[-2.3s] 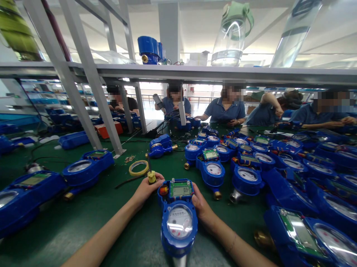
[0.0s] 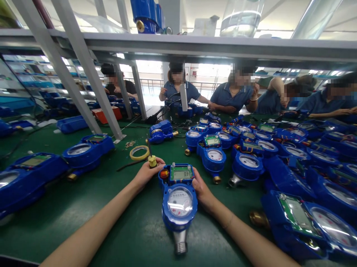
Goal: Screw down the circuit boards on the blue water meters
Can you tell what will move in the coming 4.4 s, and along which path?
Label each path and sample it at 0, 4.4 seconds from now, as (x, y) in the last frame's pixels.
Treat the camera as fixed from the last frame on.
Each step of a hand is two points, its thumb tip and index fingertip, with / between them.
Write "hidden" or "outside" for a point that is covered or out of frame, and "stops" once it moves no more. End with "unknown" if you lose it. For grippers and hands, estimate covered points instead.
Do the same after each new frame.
blue water meter with exposed circuit board: (179, 199) (180, 208)
right hand: (193, 178)/(186, 166) (191, 199)/(190, 171)

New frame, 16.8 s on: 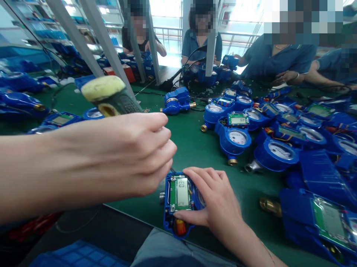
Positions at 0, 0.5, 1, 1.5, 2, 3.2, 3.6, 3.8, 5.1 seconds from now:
blue water meter with exposed circuit board: (187, 202) (186, 203) (185, 201) (184, 206) (186, 196) (211, 199) (210, 202) (211, 208) (200, 214)
yellow and dark green screwdriver: hidden (141, 129) (129, 137) (135, 139) (108, 144) (173, 169) (172, 173) (175, 175) hidden
right hand: (172, 214)/(183, 173) (173, 214)/(185, 175) (174, 209)/(180, 173) (174, 211)/(180, 178) (183, 186)/(189, 164) (195, 190)/(197, 161) (194, 185)/(201, 161) (195, 183)/(199, 164) (189, 194)/(182, 169)

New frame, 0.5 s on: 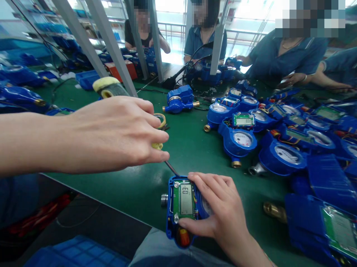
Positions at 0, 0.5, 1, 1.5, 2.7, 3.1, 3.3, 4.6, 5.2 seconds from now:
blue water meter with exposed circuit board: (190, 208) (188, 205) (187, 210) (189, 200) (215, 203) (215, 207) (215, 213) (204, 219) (204, 219)
yellow and dark green screwdriver: (144, 129) (132, 138) (137, 140) (110, 145) (175, 171) (175, 175) (178, 178) hidden (130, 190)
left hand: (155, 146)/(163, 154) (146, 172)/(166, 166) (139, 148)/(160, 156) (114, 151)/(137, 135) (187, 167)/(188, 169) (190, 174)/(188, 169) (197, 179)/(190, 171) unknown
right hand: (176, 218)/(189, 178) (177, 213)/(184, 176) (177, 215)/(183, 181) (186, 189)/(192, 166) (199, 194)/(201, 163) (198, 189)/(205, 164) (199, 186)/(203, 166) (192, 198)/(186, 171) (179, 200)/(180, 173)

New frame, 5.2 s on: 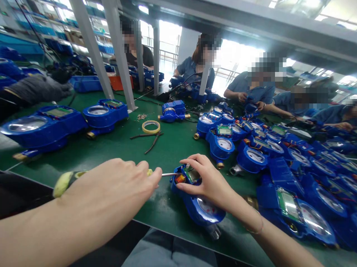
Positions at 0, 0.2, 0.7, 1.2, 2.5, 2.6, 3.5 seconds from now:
blue water meter with exposed circuit board: (199, 199) (198, 200) (201, 200) (203, 203) (203, 202) (203, 203) (211, 210)
yellow and dark green screwdriver: (137, 177) (137, 178) (144, 183) (147, 184) (148, 177) (147, 179) hidden
left hand: (136, 187)/(154, 179) (133, 189)/(157, 177) (140, 192)/(163, 176) (142, 188)/(162, 177) (164, 178)/(161, 178) (162, 179)/(159, 181) unknown
right hand: (178, 186)/(179, 164) (176, 187)/(181, 166) (181, 184)/(188, 163) (189, 182)/(192, 164) (191, 181)/(195, 164) (190, 182)/(194, 165) (213, 204)/(203, 192)

